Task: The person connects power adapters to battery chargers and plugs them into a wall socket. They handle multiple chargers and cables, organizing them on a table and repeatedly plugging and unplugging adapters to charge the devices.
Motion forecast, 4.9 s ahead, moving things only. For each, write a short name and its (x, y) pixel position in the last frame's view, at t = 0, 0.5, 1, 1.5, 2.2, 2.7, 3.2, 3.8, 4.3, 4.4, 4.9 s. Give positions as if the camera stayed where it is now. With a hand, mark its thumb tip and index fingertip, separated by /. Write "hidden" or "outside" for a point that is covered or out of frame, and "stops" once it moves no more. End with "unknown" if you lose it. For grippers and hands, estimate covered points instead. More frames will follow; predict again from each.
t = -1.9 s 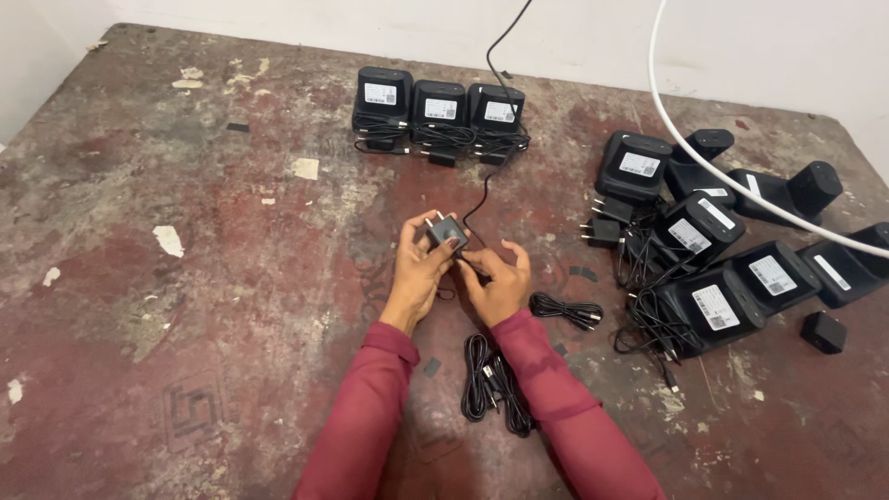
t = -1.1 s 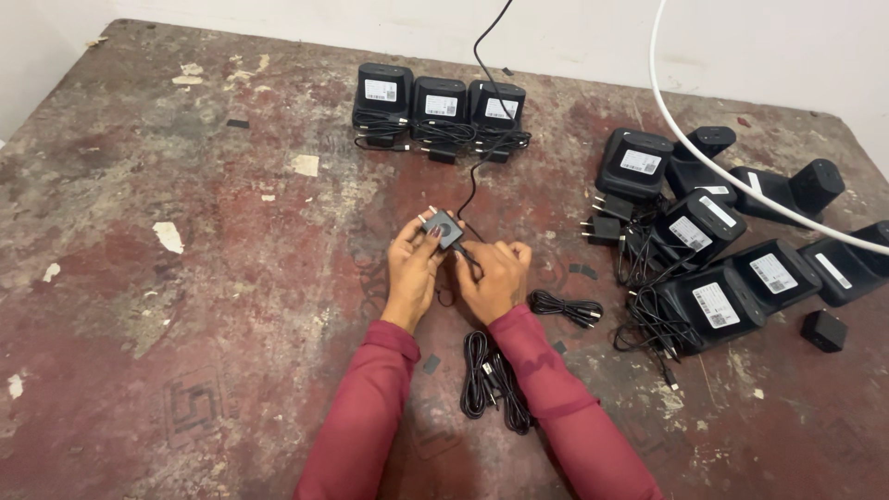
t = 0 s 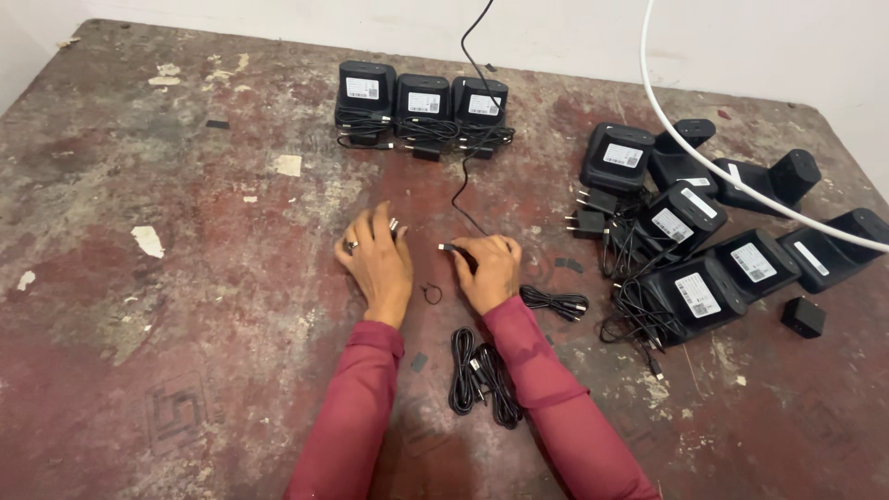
black power adapter: (381, 239) (304, 253) stops
long black USB cable: (465, 178) (459, 177) (454, 171) (470, 162) (470, 162) (480, 100) (508, 145) (516, 151) (513, 149) (496, 149) (512, 154)
black charger dock with white labels: (617, 157) (617, 157) (616, 161) (594, 156) (400, 195) (367, 201) (377, 213) (387, 212) (423, 222) (424, 222) (427, 210)
left hand: (403, 229)/(386, 204) (440, 251)/(451, 219) (453, 264)/(463, 244) (387, 224)/(382, 207) (361, 216)/(422, 203) (351, 210)/(395, 189) (359, 216)/(404, 197) (387, 229)/(411, 213) (423, 234)/(428, 226) (422, 236)/(425, 224) (396, 226)/(431, 222)
right hand: (455, 252)/(457, 245) (464, 255)/(457, 243) (601, 167)/(637, 131) (588, 162)/(619, 142) (449, 240)/(444, 199) (447, 195)/(443, 168) (457, 260)/(457, 250) (475, 255)/(475, 244) (444, 281)/(468, 225) (445, 276)/(467, 228) (452, 267)/(465, 224)

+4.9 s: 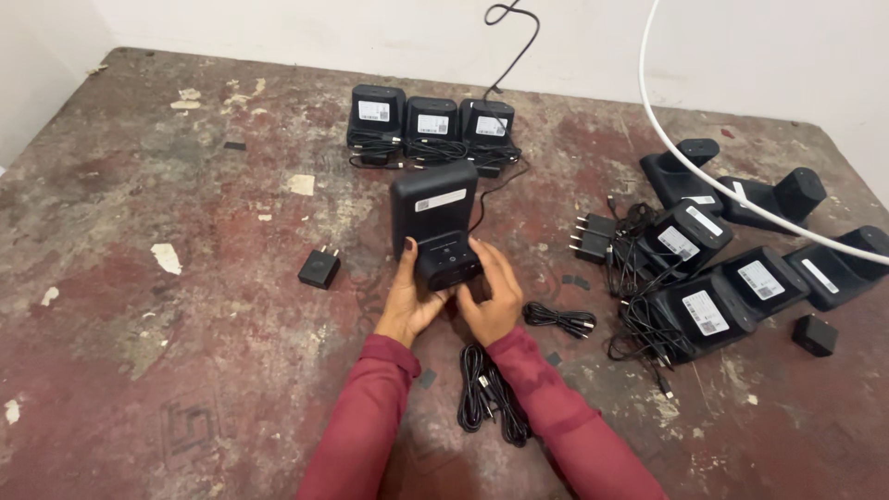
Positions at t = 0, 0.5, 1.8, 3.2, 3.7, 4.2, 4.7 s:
long black USB cable: (520, 171) (499, 179) (471, 195) (482, 208) (486, 208) (491, 189) (520, 199)
black charger dock with white labels: (438, 225) (425, 220) (422, 228) (425, 234) (430, 233) (403, 222) (453, 224)
left hand: (406, 240)/(441, 236) (406, 235)/(433, 228) (412, 246)/(419, 237) (417, 249)/(423, 224) (422, 249)/(422, 224) (372, 230)/(440, 226) (403, 234)/(459, 241)
right hand: (460, 280)/(474, 239) (487, 268)/(488, 254) (453, 284)/(451, 278) (453, 279)/(448, 283) (453, 278)/(451, 277) (474, 272)/(465, 263) (464, 283)/(469, 239)

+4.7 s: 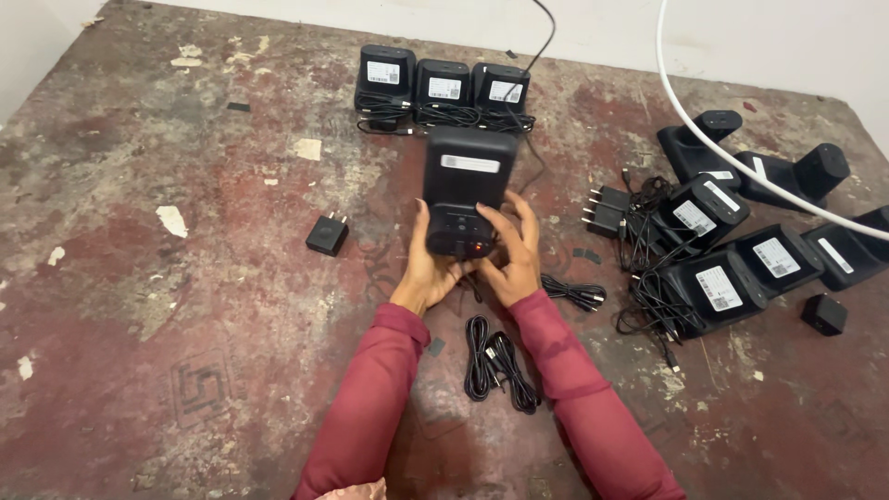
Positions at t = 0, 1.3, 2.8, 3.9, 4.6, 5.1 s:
long black USB cable: (536, 169) (573, 175) (580, 177) (538, 161) stops
black charger dock with white labels: (465, 194) (494, 211) (483, 206) (468, 202) stops
left hand: (414, 204)/(470, 212) (464, 264)/(471, 226) (470, 261)/(465, 220) (461, 258)/(464, 218) (459, 261)/(467, 220) (456, 266)/(465, 219)
right hand: (476, 255)/(483, 211) (499, 267)/(503, 226) (496, 259)/(500, 220) (501, 249)/(493, 266) (483, 255)/(476, 274) (486, 256)/(480, 274)

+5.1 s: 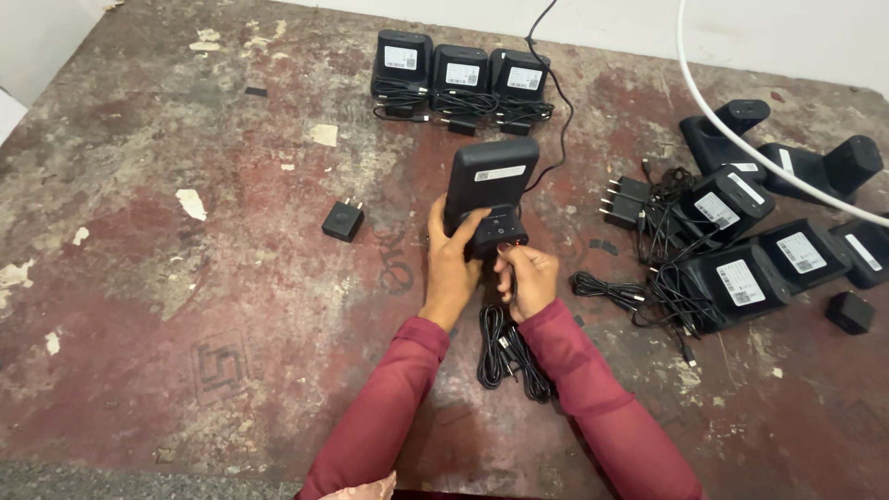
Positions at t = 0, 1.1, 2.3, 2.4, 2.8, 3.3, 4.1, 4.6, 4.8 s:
long black USB cable: (563, 158) (465, 147) (455, 134) (453, 134) (431, 168) (510, 158) outside outside outside
black charger dock with white labels: (490, 196) (413, 175) (396, 148) stops
left hand: (476, 257)/(486, 209) (415, 211)/(404, 179) (391, 194)/(371, 150) (410, 200)/(398, 154) (486, 213)/(462, 146) (513, 184)/(503, 127) outside outside outside
right hand: (505, 248)/(499, 266) (436, 224)/(440, 175) (426, 173)/(429, 141) (453, 172)/(443, 150) (484, 182)/(473, 163) (523, 147)/(514, 132) outside outside outside

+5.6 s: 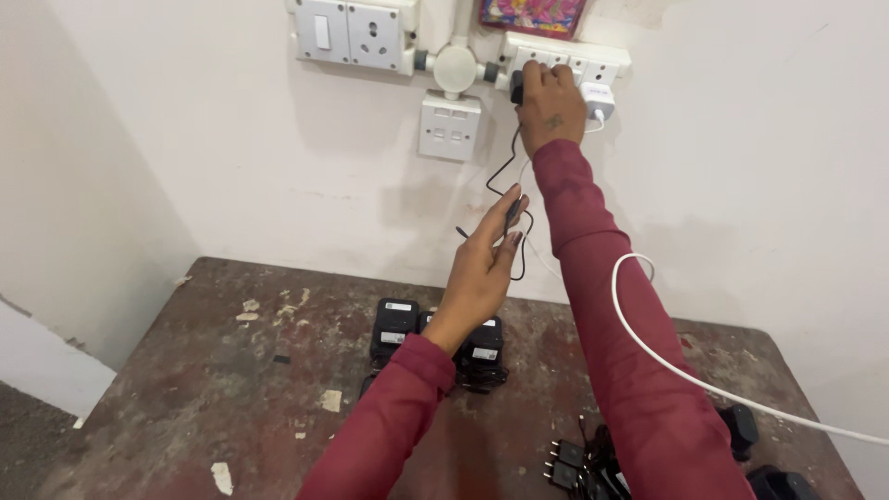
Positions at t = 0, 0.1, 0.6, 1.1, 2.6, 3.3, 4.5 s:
long black USB cable: (525, 229) (529, 232) (502, 231) (477, 366) outside outside outside
black power adapter: (521, 87) (520, 98) (511, 104) (466, 227) (495, 476) (460, 485) (460, 488)
left hand: (513, 238)/(516, 186) (519, 245)/(522, 194) (504, 258)/(500, 202) (466, 382)/(486, 313) outside outside outside
right hand: (524, 109)/(532, 83) (528, 102)/(531, 87) (515, 125)/(523, 86) (483, 282)/(490, 254) outside outside outside

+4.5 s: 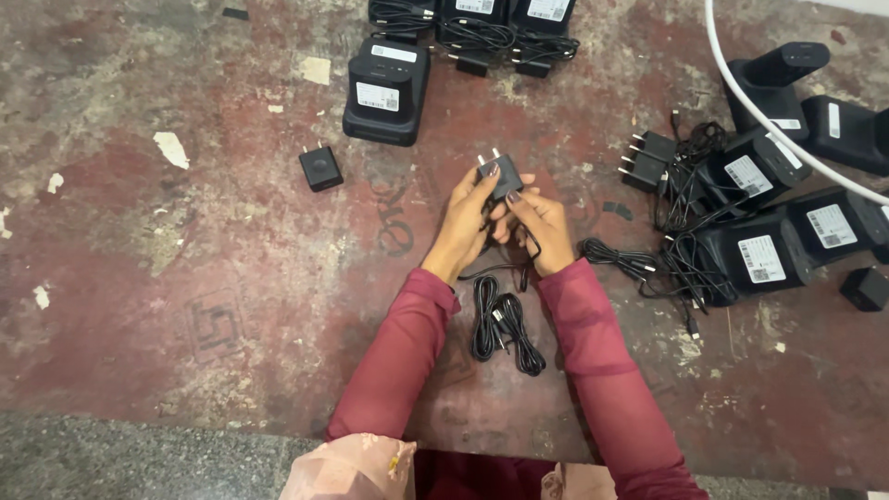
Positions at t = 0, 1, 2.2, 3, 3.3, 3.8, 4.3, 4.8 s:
long black USB cable: (508, 265) (501, 243) (470, 244) (411, 233) (410, 233) (459, 237) (451, 234) (481, 232)
black power adapter: (501, 176) (489, 174) (495, 166) (385, 162) (381, 152) stops
left hand: (492, 171)/(515, 172) (485, 168)/(495, 173) (469, 169)/(455, 146) (354, 200)/(348, 170) (367, 191)/(360, 167) (453, 178)/(452, 172) (428, 168)/(423, 168) (447, 190)/(437, 189)
right hand: (515, 197)/(498, 213) (507, 211)/(500, 228) (486, 192)/(501, 160) (394, 183)/(393, 159) (400, 175)/(397, 145) (472, 197)/(472, 186) (465, 231)/(468, 191) (528, 204)/(537, 183)

